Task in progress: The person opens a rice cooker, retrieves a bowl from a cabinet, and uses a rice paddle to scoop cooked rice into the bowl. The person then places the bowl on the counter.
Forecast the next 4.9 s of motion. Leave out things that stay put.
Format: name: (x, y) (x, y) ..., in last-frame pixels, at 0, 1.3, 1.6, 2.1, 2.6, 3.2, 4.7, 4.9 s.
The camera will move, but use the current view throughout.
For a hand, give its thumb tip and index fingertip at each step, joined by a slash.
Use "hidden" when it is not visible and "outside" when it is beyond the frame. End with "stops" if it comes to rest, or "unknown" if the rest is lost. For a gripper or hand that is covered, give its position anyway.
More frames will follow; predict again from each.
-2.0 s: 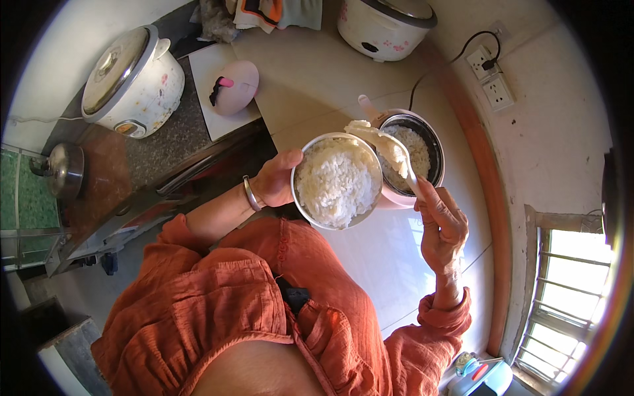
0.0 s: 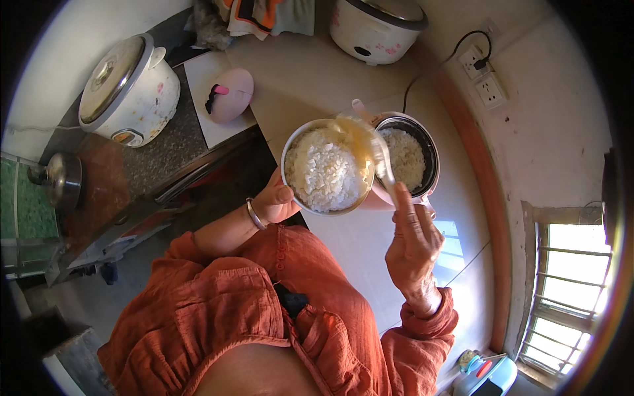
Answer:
white bowl of rice: (328, 167) (331, 177) (330, 186) (331, 187) (334, 170) (337, 171) (330, 182) (329, 182)
white rice paddle: (378, 158) (342, 188) (338, 198) (360, 176) (392, 158) (359, 179) (424, 141) (414, 155)
left hand: (285, 193)/(317, 149) (300, 128)/(339, 151) (303, 135)/(337, 156) (302, 130)/(344, 153) (275, 173)/(331, 160) (290, 148)/(331, 146) (274, 162)/(323, 160) (270, 166)/(321, 160)
right hand: (404, 219)/(401, 185) (398, 197)/(381, 189) (401, 201)/(376, 196) (403, 202)/(397, 180) (410, 201)/(407, 174) (419, 195)/(398, 183) (447, 186)/(441, 172) (437, 192)/(432, 184)

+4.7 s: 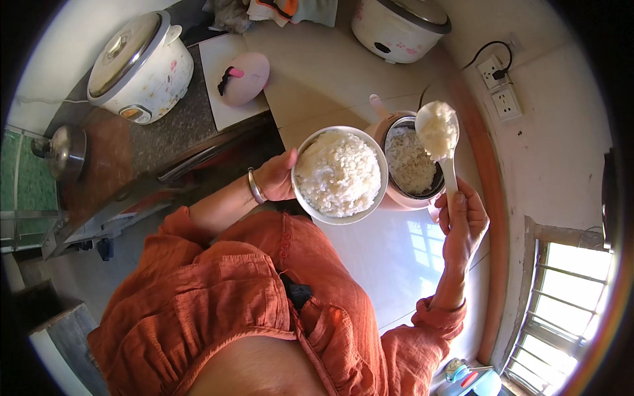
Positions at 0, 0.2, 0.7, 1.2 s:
white bowl of rice: (340, 175) (339, 175) (313, 188) (179, 218)
white rice paddle: (441, 145) (428, 157) (395, 172) (301, 249)
left hand: (285, 150)/(334, 152) (281, 154)/(332, 152) (253, 183)/(307, 165) (151, 237)/(181, 199)
right hand: (457, 192)/(452, 177) (445, 196)/(441, 188) (425, 200)/(432, 183) (179, 273)/(179, 185)

